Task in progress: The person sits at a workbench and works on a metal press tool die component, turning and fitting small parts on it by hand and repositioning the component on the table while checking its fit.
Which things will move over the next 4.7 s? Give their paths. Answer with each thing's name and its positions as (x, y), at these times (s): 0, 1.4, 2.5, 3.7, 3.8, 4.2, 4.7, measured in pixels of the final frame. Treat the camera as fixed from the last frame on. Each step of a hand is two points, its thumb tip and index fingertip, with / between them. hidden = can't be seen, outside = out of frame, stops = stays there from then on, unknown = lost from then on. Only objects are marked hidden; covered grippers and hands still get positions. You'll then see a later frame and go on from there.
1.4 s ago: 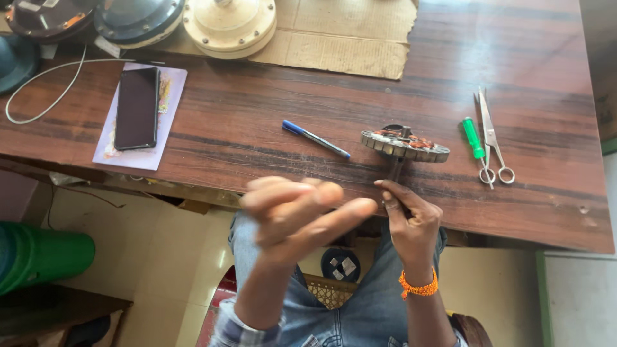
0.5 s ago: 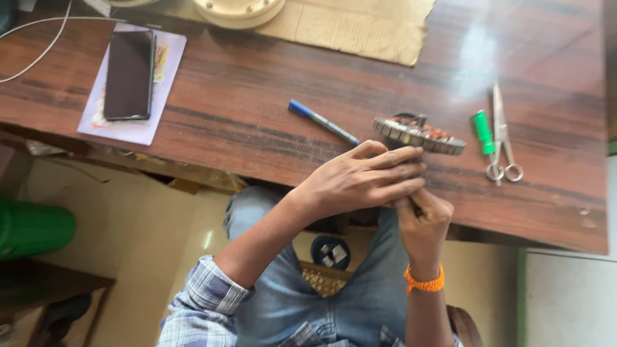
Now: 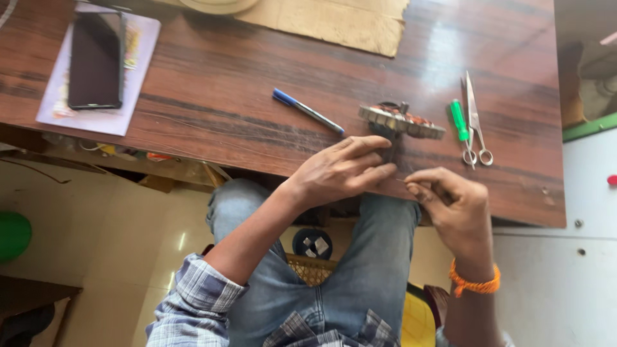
fan stator with copper windings and shaft: (401, 122) (413, 127) (414, 124) (403, 118) (402, 118) (408, 118) (414, 124)
left hand: (370, 180)/(387, 166) (411, 141)/(425, 93) (411, 129)/(424, 109) (399, 141)/(400, 142) (399, 138)/(398, 141) (400, 125)/(396, 127) (409, 133)/(430, 88)
right hand: (414, 187)/(413, 181) (533, 69)/(531, 75) (418, 180)/(416, 169) (412, 74)/(408, 85) (412, 71)/(409, 82) (442, 67)/(434, 74) (503, 84)/(487, 99)

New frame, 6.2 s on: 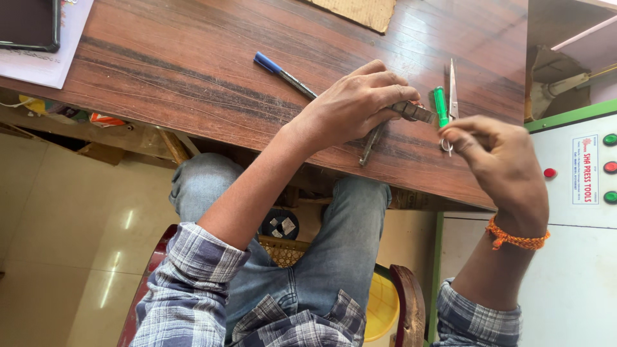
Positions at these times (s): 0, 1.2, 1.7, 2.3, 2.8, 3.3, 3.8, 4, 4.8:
fan stator with copper windings and shaft: (405, 110) (398, 108) (389, 101) (391, 100) (405, 108) (399, 107) (392, 99) stops
left hand: (399, 119)/(417, 94) (381, 128)/(415, 106) (375, 147)/(382, 138) (385, 111)/(384, 112) (406, 116)/(436, 68) (398, 117)/(418, 86) (390, 154)/(408, 145) (382, 144)/(386, 136) (394, 120)/(391, 118)
right hand: (452, 132)/(448, 126) (385, 156)/(380, 139) (409, 162)/(411, 155) (418, 72)/(417, 69) (465, 93)/(464, 94) (404, 140)/(401, 134) (394, 156)/(398, 155) (408, 168)/(410, 165) (417, 80)/(419, 81)

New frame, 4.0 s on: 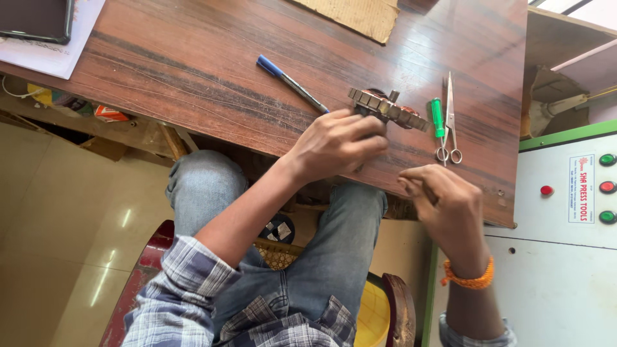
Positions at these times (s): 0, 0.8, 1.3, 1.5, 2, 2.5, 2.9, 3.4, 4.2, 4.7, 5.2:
fan stator with copper windings and shaft: (388, 110) (392, 109) (391, 108) (400, 116) (398, 116) (390, 117) (385, 118) (379, 118) (358, 107) (360, 109) (367, 111)
left hand: (379, 151)/(383, 144) (390, 128)/(388, 126) (385, 114)/(378, 105) (397, 112)/(430, 80) (397, 122)/(407, 98) (383, 123)/(394, 103) (365, 128)/(387, 105) (360, 123)/(380, 104) (334, 115)/(360, 78) (337, 123)/(345, 63) (347, 155)/(368, 141)
right hand: (402, 176)/(405, 172) (415, 90)/(417, 91) (447, 97)/(447, 95) (459, 106)/(458, 105) (405, 151)/(399, 144) (389, 150)/(384, 141) (376, 157)/(375, 149) (368, 156)/(368, 148) (351, 147)/(352, 138) (357, 147)/(354, 137) (364, 165)/(367, 155)

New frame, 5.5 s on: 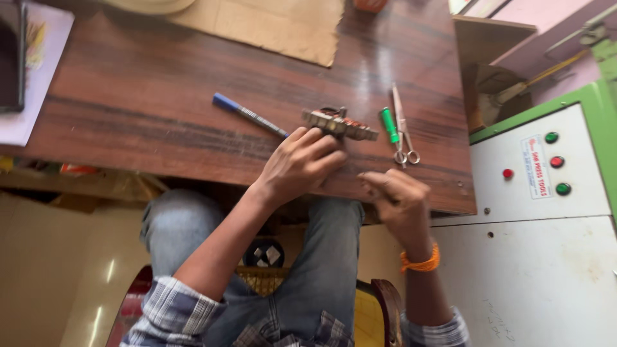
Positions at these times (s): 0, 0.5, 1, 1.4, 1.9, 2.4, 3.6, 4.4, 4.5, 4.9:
fan stator with copper windings and shaft: (339, 126) (341, 122) (351, 122) (347, 124) (347, 127) (345, 127) (343, 124) (350, 121) (348, 123) (357, 128)
left hand: (333, 165)/(338, 156) (339, 144)/(340, 142) (346, 133)/(347, 131) (342, 136)/(337, 119) (344, 136)/(360, 103) (347, 136)/(363, 117) (349, 155)/(349, 145) (347, 130)/(345, 129) (347, 134)/(340, 124) (362, 136)/(380, 100)
right hand: (369, 184)/(362, 174) (357, 111)/(353, 107) (364, 97)/(365, 96) (377, 100)/(378, 101) (397, 106)/(390, 109) (369, 144)/(364, 139) (381, 157)/(383, 152) (378, 100)/(381, 99) (389, 101)/(392, 100) (407, 115)/(407, 114)

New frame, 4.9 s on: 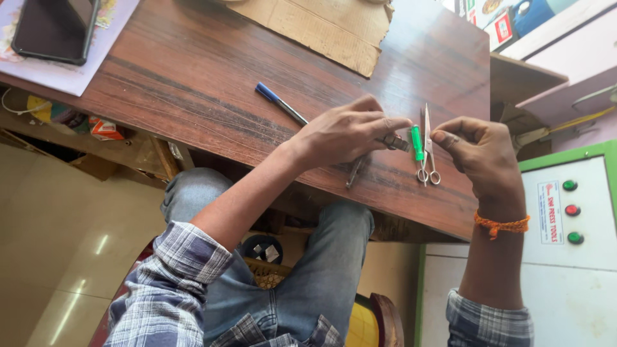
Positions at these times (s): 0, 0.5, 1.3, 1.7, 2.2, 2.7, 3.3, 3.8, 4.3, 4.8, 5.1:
fan stator with copper windings and shaft: (384, 140) (378, 135) (375, 135) (371, 133) (376, 134) (384, 141) (383, 139) (383, 139) (373, 134) stops
left hand: (387, 148)/(412, 116) (384, 153)/(405, 120) (362, 176)/(370, 167) (366, 153)/(361, 151) (377, 143)/(372, 143) (388, 150)/(412, 110) (386, 151)/(398, 127) (379, 144)/(406, 123) (369, 172)/(370, 164) (369, 150)/(366, 150) (373, 143)/(370, 149)
right hand: (434, 136)/(433, 136) (401, 161)/(397, 155) (386, 205)/(383, 197) (392, 123)/(395, 120) (408, 115)/(408, 113) (443, 129)/(444, 132) (398, 164)/(397, 161) (371, 177)/(373, 173) (396, 196)/(398, 191) (385, 115)/(386, 113) (406, 118)/(409, 115)

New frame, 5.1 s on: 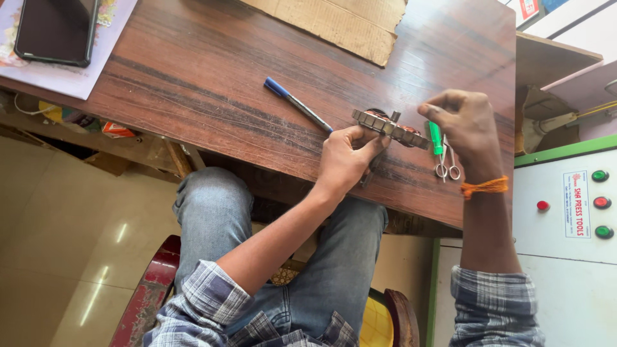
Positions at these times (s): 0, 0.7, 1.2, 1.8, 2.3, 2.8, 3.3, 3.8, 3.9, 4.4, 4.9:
fan stator with copper windings and shaft: (389, 129) (398, 134) (399, 135) (399, 136) (384, 126) (390, 128) (402, 137) (394, 137) (395, 136) (390, 131) (380, 128)
thin copper wire: hidden (438, 143) (424, 145) hidden hidden hidden hidden (414, 140) (407, 150) hidden hidden
left hand: (387, 138)/(384, 143) (393, 145)/(419, 103) (400, 143)/(413, 119) (385, 156)/(403, 149) (380, 167)/(375, 161) (382, 141)/(379, 140) (403, 147)/(434, 103) (390, 146)/(406, 121) (391, 145)/(405, 121) (372, 180)/(387, 167) (374, 163)/(373, 159)
right hand: (423, 109)/(426, 106) (456, 148)/(452, 144) (437, 153)/(434, 149) (384, 180)/(380, 174) (409, 151)/(411, 148) (415, 106)/(416, 102) (440, 122)/(441, 120) (427, 152)/(424, 146) (419, 159)/(415, 153) (378, 186)/(379, 180) (408, 149)/(415, 147)

